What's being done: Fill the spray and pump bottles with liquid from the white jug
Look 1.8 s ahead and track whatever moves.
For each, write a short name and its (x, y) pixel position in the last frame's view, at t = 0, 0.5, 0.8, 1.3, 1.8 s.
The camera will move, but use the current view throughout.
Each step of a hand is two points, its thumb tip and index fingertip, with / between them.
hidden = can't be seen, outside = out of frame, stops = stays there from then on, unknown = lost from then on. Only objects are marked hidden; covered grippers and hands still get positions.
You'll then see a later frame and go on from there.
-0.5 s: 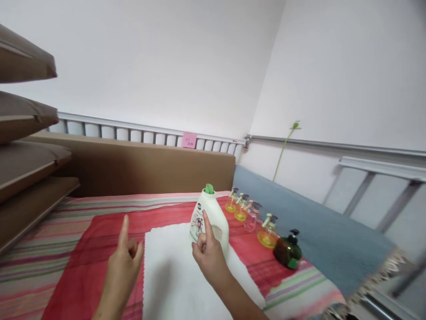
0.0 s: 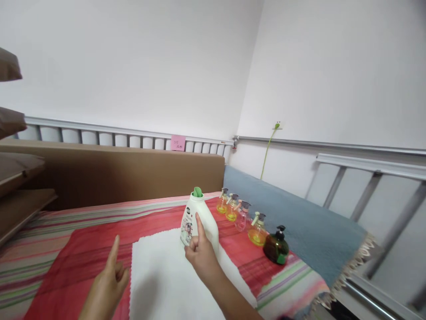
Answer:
white plastic jug with green spout: (198, 224) (198, 224) (197, 235) (174, 252) (168, 260)
left hand: (128, 265)/(114, 239) (137, 266)/(132, 246) (141, 270)/(142, 254) (165, 301)/(166, 254) (165, 290)/(169, 256)
right hand: (188, 247)/(199, 214) (210, 227)/(220, 209) (204, 231)/(204, 231) (162, 272)/(166, 260) (182, 295)/(179, 278)

